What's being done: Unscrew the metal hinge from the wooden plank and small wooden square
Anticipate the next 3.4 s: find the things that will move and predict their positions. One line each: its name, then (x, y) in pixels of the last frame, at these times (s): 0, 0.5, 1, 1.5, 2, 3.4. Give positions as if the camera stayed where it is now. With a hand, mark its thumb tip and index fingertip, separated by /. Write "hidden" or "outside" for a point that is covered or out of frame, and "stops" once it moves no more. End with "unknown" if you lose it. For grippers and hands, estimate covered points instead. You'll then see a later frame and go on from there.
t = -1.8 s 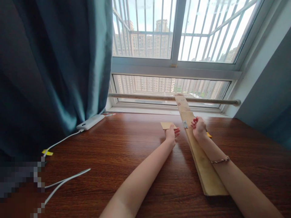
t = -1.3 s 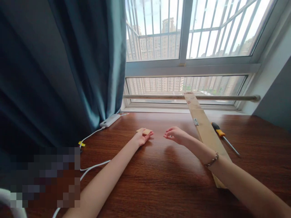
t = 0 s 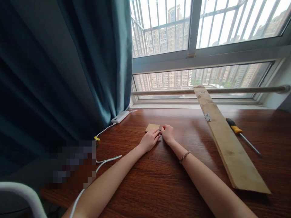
left hand: (161, 138)/(162, 133) (149, 188)/(156, 173) (79, 160)/(73, 145) (87, 153)/(78, 145) (86, 155)/(78, 146) (85, 154)/(80, 147)
right hand: (164, 128)/(160, 129) (162, 128)/(160, 129) (162, 128)/(159, 130) (161, 129)/(159, 130) (161, 129)/(159, 130) (209, 110)/(210, 108)

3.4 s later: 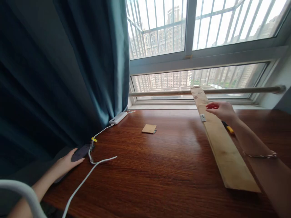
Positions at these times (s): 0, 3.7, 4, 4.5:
left hand: (83, 156)/(78, 148) (203, 114)/(207, 118) (207, 117)/(208, 120) (206, 118)/(206, 125)

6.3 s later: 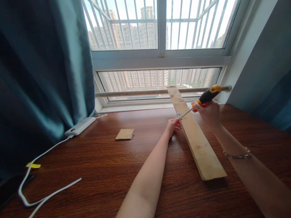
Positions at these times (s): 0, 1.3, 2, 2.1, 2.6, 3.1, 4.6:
right hand: (194, 102)/(197, 104) (191, 102)/(198, 102) (191, 102)/(201, 101) (191, 102)/(199, 101) (192, 102)/(199, 102) (195, 104)/(200, 101) (192, 98)/(202, 98)

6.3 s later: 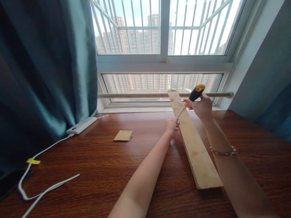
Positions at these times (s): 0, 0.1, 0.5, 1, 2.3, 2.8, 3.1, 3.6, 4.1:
black and yellow screwdriver: (189, 101) (188, 101) (189, 100) (189, 100) (213, 106) (205, 127) (204, 127) (206, 130) (206, 130)
small dark screw: hidden hidden hidden hidden hidden hidden hidden (179, 123) (182, 116)
right hand: (185, 99)/(191, 98) (184, 101)/(189, 98) (184, 98)/(193, 96) (184, 98)/(193, 94) (205, 103)/(211, 106) (199, 126)/(204, 125) (199, 125)/(205, 124) (179, 124)/(179, 123) (185, 112)/(186, 113)

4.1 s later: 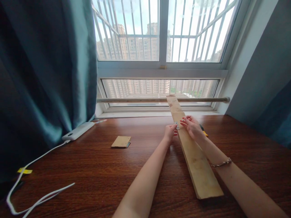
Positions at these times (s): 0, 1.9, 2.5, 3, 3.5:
metal hinge: (177, 126) hidden (124, 140) hidden hidden
small dark screw: (181, 122) (184, 115) (178, 115) (131, 144) hidden
right hand: (184, 118)/(185, 119) (184, 115)/(185, 117) (176, 115)/(178, 119) (132, 144)/(134, 142) unknown

